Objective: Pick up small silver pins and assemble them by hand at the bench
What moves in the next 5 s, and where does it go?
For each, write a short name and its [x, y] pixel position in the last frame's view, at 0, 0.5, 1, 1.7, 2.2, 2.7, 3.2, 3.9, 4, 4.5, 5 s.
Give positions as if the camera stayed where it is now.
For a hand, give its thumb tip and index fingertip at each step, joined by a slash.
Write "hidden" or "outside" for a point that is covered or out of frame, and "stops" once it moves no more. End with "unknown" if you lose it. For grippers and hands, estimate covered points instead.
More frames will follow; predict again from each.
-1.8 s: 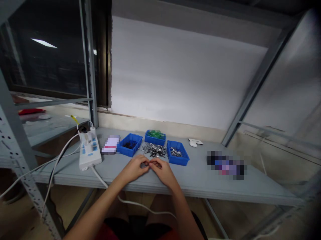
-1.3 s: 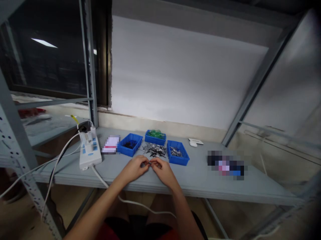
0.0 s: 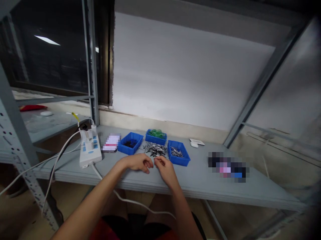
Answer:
left hand: [149, 173]/[153, 170] [149, 163]/[152, 162] [148, 158]/[149, 159] [149, 153]/[149, 154] [142, 154]/[144, 154] [142, 157]/[143, 160] [143, 160]/[145, 163] [148, 160]/[149, 163] stops
right hand: [156, 159]/[154, 161] [165, 153]/[163, 152] [172, 158]/[171, 159] [154, 158]/[153, 158] [157, 156]/[156, 157] [152, 159]/[150, 157] [152, 158]/[150, 159] [151, 160]/[148, 160] [151, 161]/[147, 160] [150, 165]/[144, 160] [152, 161]/[150, 154]

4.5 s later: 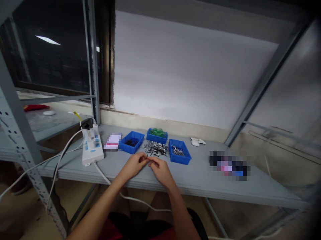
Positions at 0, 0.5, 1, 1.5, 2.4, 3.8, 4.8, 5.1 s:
right hand: [152, 163]/[145, 159] [153, 159]/[151, 152] [153, 159]/[149, 155] [153, 159]/[150, 156] [152, 158]/[149, 159] [151, 160]/[147, 160] stops

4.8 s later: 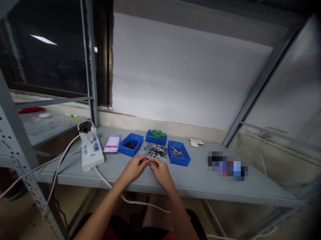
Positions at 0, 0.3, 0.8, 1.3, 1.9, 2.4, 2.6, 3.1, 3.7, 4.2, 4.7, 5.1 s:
small silver pin: [149, 160] [149, 159] [146, 154] hidden hidden hidden hidden hidden hidden hidden hidden hidden
left hand: [148, 161]/[150, 162] [149, 161]/[150, 162] [144, 154]/[146, 153] [149, 154]/[150, 154] [147, 155]/[149, 155] [146, 157]/[149, 153] [148, 162]/[150, 156] [148, 162]/[148, 157] [151, 163]/[151, 167] [150, 163]/[151, 166] [148, 166]/[150, 168] [147, 160]/[149, 160]
right hand: [150, 162]/[147, 164] [150, 163]/[147, 164] [153, 160]/[151, 157] [153, 161]/[150, 160] [154, 161]/[151, 160] [154, 160]/[152, 157] [152, 160]/[149, 158] [151, 163]/[148, 162] stops

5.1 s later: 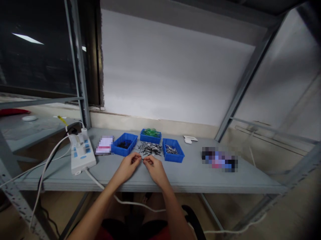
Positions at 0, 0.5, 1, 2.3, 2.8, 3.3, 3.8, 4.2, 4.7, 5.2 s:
left hand: [141, 158]/[143, 159] [141, 159]/[142, 160] [144, 163]/[145, 165] [141, 161]/[143, 160] [140, 158]/[141, 157] [141, 159]/[143, 159] [140, 159]/[140, 159] [143, 162]/[144, 162] [143, 164]/[145, 164] [140, 157]/[140, 157]

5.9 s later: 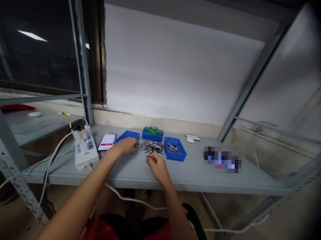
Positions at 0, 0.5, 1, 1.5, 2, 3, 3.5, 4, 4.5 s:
small silver pin: hidden hidden hidden [147, 153] [144, 158] [144, 157] [145, 159] [147, 159] [145, 157]
left hand: [135, 149]/[138, 146] [146, 148]/[148, 149] [145, 144]/[146, 145] [146, 153]/[147, 155] [145, 159]/[146, 161] [143, 156]/[145, 157] [146, 162]/[146, 161] [145, 160]/[145, 160] [143, 158]/[144, 160]

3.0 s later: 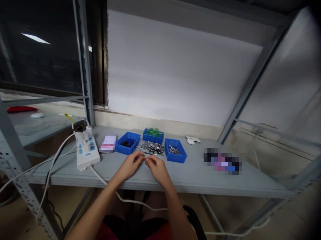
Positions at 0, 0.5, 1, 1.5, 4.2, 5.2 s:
left hand: [144, 157]/[146, 158] [147, 163]/[147, 162] [146, 161]/[146, 161] [144, 159]/[145, 161] [172, 168]/[173, 166] [146, 153]/[145, 153]

